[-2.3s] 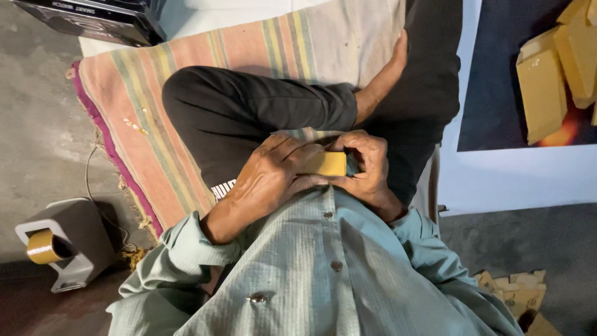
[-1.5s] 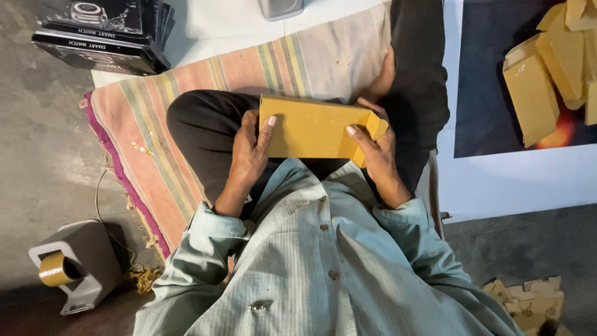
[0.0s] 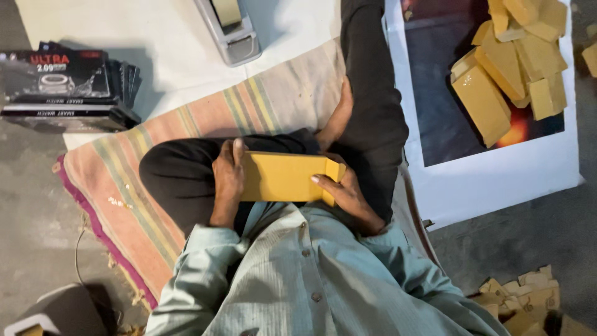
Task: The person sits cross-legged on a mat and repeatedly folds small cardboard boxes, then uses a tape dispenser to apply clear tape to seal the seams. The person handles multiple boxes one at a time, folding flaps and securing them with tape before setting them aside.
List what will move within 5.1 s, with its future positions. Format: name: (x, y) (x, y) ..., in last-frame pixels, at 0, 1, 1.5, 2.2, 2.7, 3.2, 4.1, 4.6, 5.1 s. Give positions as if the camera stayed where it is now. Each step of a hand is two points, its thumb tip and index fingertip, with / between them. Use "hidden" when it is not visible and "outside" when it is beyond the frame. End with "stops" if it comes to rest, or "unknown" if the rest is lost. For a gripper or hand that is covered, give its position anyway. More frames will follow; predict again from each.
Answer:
small yellow-brown cardboard box: (481, 101) (481, 101) (481, 101) (469, 123) (387, 112) (279, 134) (280, 151) (288, 160) (286, 162)
left hand: (231, 139)/(238, 144) (285, 130)/(267, 124) (278, 135)/(264, 132) (272, 138)/(259, 135) (266, 109)/(287, 97) (267, 127)/(259, 122) (255, 124)/(249, 114) (261, 128)/(259, 123) (250, 116)/(260, 112)

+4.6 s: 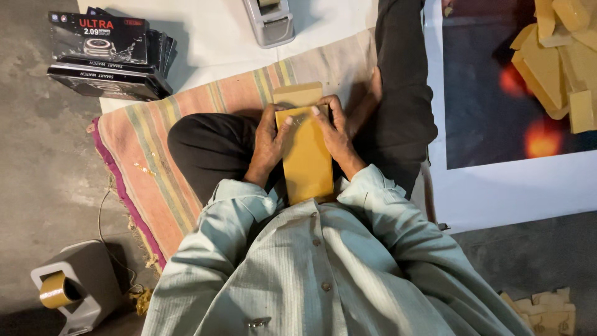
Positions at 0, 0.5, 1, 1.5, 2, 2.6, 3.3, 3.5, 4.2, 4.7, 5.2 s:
small yellow-brown cardboard box: (306, 152) (305, 155) (303, 160) (307, 169) (313, 157) stops
strip of clear tape: hidden hidden hidden hidden hidden hidden (279, 48) (282, 53) (289, 48) (292, 61) (296, 85)
left hand: (287, 116)/(285, 110) (279, 101)/(290, 99) (282, 116)/(291, 118) (294, 125)/(291, 127) (282, 83)/(283, 79) (250, 35)/(285, 28) (237, 32)/(280, 26) (243, 27)/(279, 26) (282, 32)/(285, 38) (292, 34)/(295, 37) (302, 61)/(303, 69)
right hand: (315, 109)/(317, 107) (326, 100)/(318, 93) (318, 107)/(307, 114) (314, 119)/(312, 124) (314, 107)/(315, 99) (277, 3)/(279, 13) (283, 39)/(284, 40) (285, 50)/(294, 43) (287, 64)/(290, 67) (300, 69)/(303, 70) (303, 95)/(317, 86)

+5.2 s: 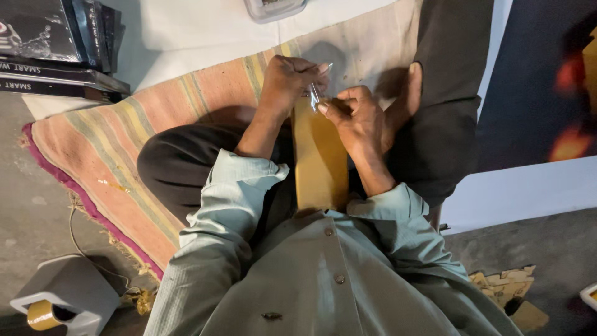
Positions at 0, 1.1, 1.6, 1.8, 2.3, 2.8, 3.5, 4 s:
small yellow-brown cardboard box: (320, 157) (322, 162) (323, 159) (330, 170) (331, 224) (336, 220) (336, 179) (329, 188)
strip of clear tape: (314, 93) (325, 107) (328, 140) (333, 179) (343, 265) (342, 267) hidden hidden
left hand: (326, 65)/(325, 72) (329, 73)/(327, 74) (329, 121)/(331, 126) (337, 162)/(338, 171) (326, 254)/(314, 232) (359, 290)/(351, 269) (323, 220)/(305, 207) (303, 187)/(291, 174)
right hand: (323, 106)/(341, 93) (326, 114)/(356, 88) (332, 160)/(364, 121) (329, 200)/(353, 162) (341, 277)/(356, 251) (342, 250)/(350, 236) (390, 205)/(394, 172) (373, 218)/(369, 192)

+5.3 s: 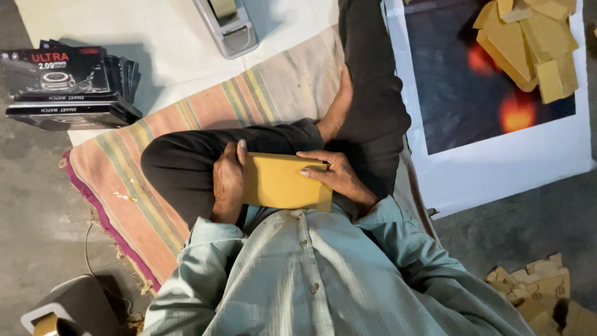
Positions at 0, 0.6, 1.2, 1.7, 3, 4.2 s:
small yellow-brown cardboard box: (285, 181) (289, 182) (344, 59) hidden hidden hidden
small yellow-brown cardboard box: (506, 50) (506, 50) (506, 50) (506, 50) (462, 86) (290, 157)
left hand: (242, 142)/(239, 152) (241, 143)/(240, 150) (294, 142)/(277, 129) (290, 134)/(275, 123) (285, 135)/(272, 125) (274, 132)/(245, 108)
right hand: (304, 173)/(299, 156) (312, 178)/(303, 157) (382, 79)/(382, 71) unknown

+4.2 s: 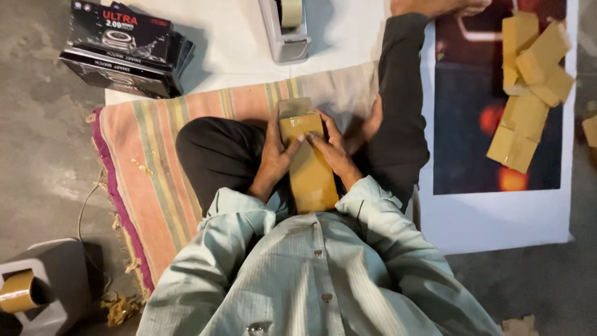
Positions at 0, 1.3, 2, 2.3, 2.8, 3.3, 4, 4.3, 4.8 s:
small yellow-brown cardboard box: (308, 161) (316, 169) (316, 168) (316, 172) (319, 165) stops
strip of clear tape: hidden hidden hidden hidden hidden hidden (289, 40) (292, 54) (290, 55)
left hand: (303, 132)/(281, 103) (305, 127)/(308, 125) (305, 132)/(306, 127) (304, 129)/(302, 122) (293, 72)/(300, 64) (286, 69)/(293, 52) (272, 61)/(288, 52) (268, 57)/(287, 52) (285, 48)/(291, 55)
right hand: (309, 131)/(317, 105) (337, 125)/(331, 122) (330, 138)/(330, 119) (320, 131)/(322, 125) (318, 35)/(322, 39) (294, 24)/(293, 35) (295, 37)/(294, 39) (295, 56)/(308, 47) (295, 69)/(306, 61)

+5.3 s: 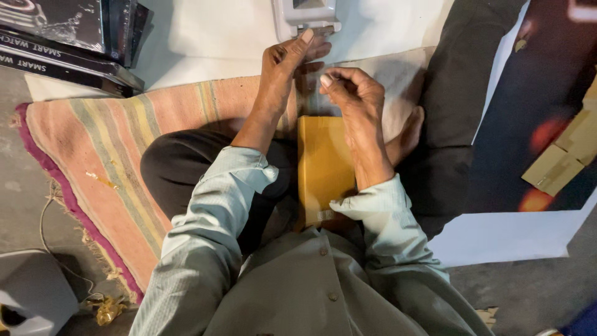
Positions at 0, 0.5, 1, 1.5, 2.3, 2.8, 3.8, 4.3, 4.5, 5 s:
small yellow-brown cardboard box: (326, 171) (326, 171) (326, 171) (324, 176) (320, 182) (316, 192) (333, 211) (324, 254) (324, 255) (330, 253)
strip of clear tape: (319, 61) (320, 71) (335, 85) (346, 115) (344, 118) (335, 125) (356, 158) (330, 300) (314, 309) hidden
left hand: (307, 40)/(320, 43) (318, 48)/(320, 50) (334, 63)/(324, 78) (361, 96)/(348, 104) (357, 102)/(342, 110) (343, 107)/(331, 117) (372, 135)/(357, 140) (330, 287)/(328, 289) (310, 284)/(314, 281) (337, 326)/(330, 297)
right hand: (324, 80)/(327, 73) (320, 91)/(324, 87) (332, 99)/(333, 102) (353, 130)/(353, 130) (340, 130)/(347, 139) (334, 137)/(335, 142) (350, 175)/(356, 158) (327, 327)/(365, 274) (325, 333)/(351, 291) (322, 305)/(335, 268)

